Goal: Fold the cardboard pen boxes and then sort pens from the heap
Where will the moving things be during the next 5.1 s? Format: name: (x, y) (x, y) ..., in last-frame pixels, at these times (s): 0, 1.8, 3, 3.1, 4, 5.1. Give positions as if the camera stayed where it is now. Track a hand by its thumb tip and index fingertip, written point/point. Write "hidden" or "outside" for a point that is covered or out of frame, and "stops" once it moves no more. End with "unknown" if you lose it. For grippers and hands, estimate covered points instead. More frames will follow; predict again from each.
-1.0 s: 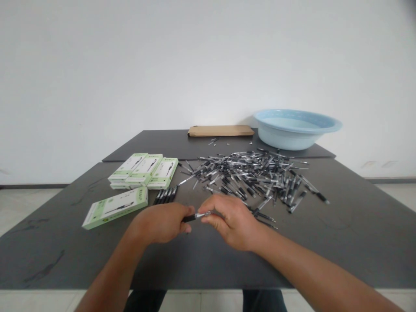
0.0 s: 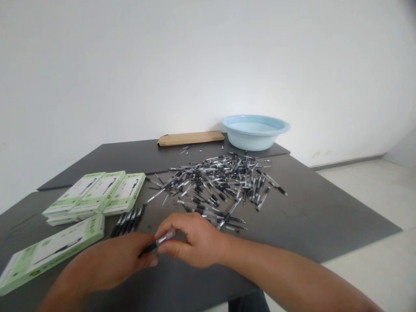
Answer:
clear pen with black grip: (157, 244) (175, 220) (181, 230) (181, 230) (186, 235) (187, 235)
left hand: (152, 256)/(157, 255) (162, 232)/(173, 211) (166, 243)/(173, 229) (167, 242)/(174, 229) (170, 247)/(175, 238) (172, 245)/(177, 236)
right hand: (158, 254)/(155, 241) (216, 176)/(212, 171) (226, 177)/(222, 173) (227, 174)/(224, 173) (222, 180)/(219, 175) (201, 195)/(198, 179)

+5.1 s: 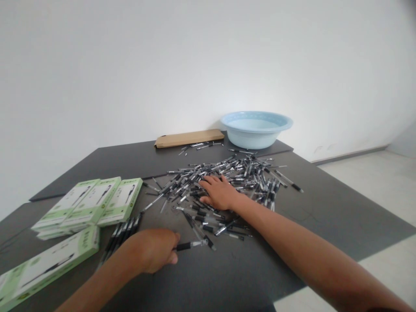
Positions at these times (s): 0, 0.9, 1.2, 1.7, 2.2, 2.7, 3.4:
right hand: (201, 200)/(198, 183) (233, 152)/(229, 149) (241, 143)/(235, 141) (253, 175)/(253, 177) (246, 191)/(243, 190) (250, 182)/(250, 182) (233, 203)/(232, 197)

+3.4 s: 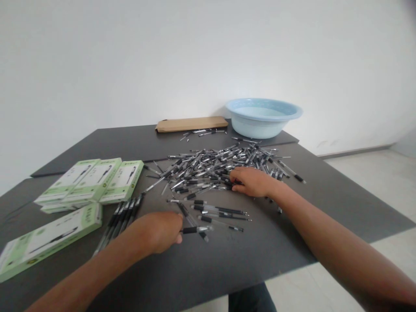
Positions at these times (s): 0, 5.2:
right hand: (235, 189)/(234, 183) (175, 170)/(174, 171)

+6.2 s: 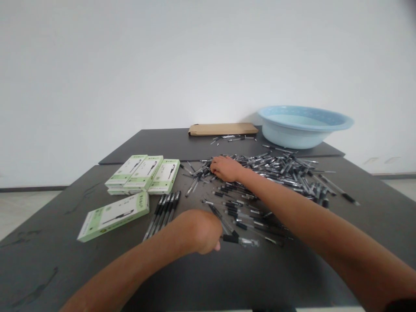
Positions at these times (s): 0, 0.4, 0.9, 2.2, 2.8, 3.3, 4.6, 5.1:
clear pen with black grip: (237, 240) (238, 239) (232, 230) (224, 206) (227, 209) (227, 209) (227, 212) (226, 212)
left hand: (213, 251)/(211, 250) (215, 252)/(211, 249) (214, 241)/(210, 233) (209, 222)/(196, 231) (211, 224)/(198, 234) (211, 225)/(199, 234) (209, 226)/(203, 230) (209, 227)/(205, 229)
right hand: (215, 172)/(214, 174) (211, 174)/(212, 174) (213, 166)/(210, 166) (250, 200)/(248, 198) (243, 211)/(244, 207) (244, 213)/(246, 208) (243, 215)/(247, 212) (244, 216)/(245, 213)

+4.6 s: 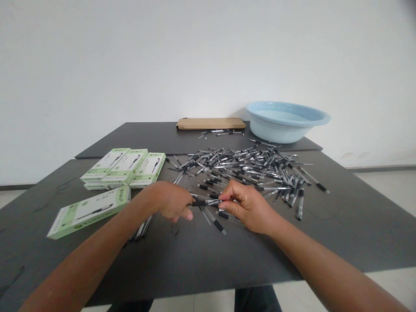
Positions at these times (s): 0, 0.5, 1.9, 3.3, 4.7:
clear pen with black grip: (206, 203) (205, 203) (207, 206) (234, 183) (253, 173)
left hand: (188, 217)/(182, 222) (188, 218)/(185, 220) (188, 222)/(189, 222) (200, 213)/(202, 191) (197, 220)/(202, 199)
right hand: (220, 205)/(225, 202) (220, 205)/(222, 203) (225, 203)/(211, 203) (237, 173)/(236, 176) (256, 155)/(248, 179)

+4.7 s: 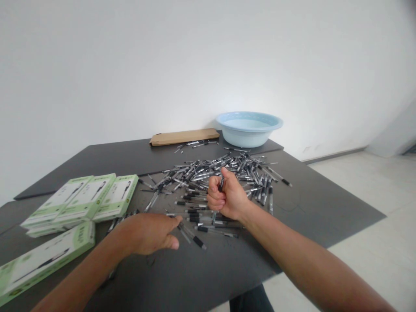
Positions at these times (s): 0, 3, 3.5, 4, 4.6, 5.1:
green and white pen box: (44, 260) (44, 260) (6, 288) stops
bunch of capped black pens: (118, 224) (82, 289) (67, 295) (62, 294) (82, 289) (82, 289)
left hand: (174, 244)/(180, 219) (133, 249)/(150, 224) (126, 253)/(146, 230) (127, 244)/(148, 220) (145, 241)/(155, 207) (154, 244)/(162, 214)
right hand: (222, 166)/(218, 190) outside/(83, 260) outside/(65, 264) outside/(61, 261) (187, 221)/(192, 217) (188, 225)/(190, 223)

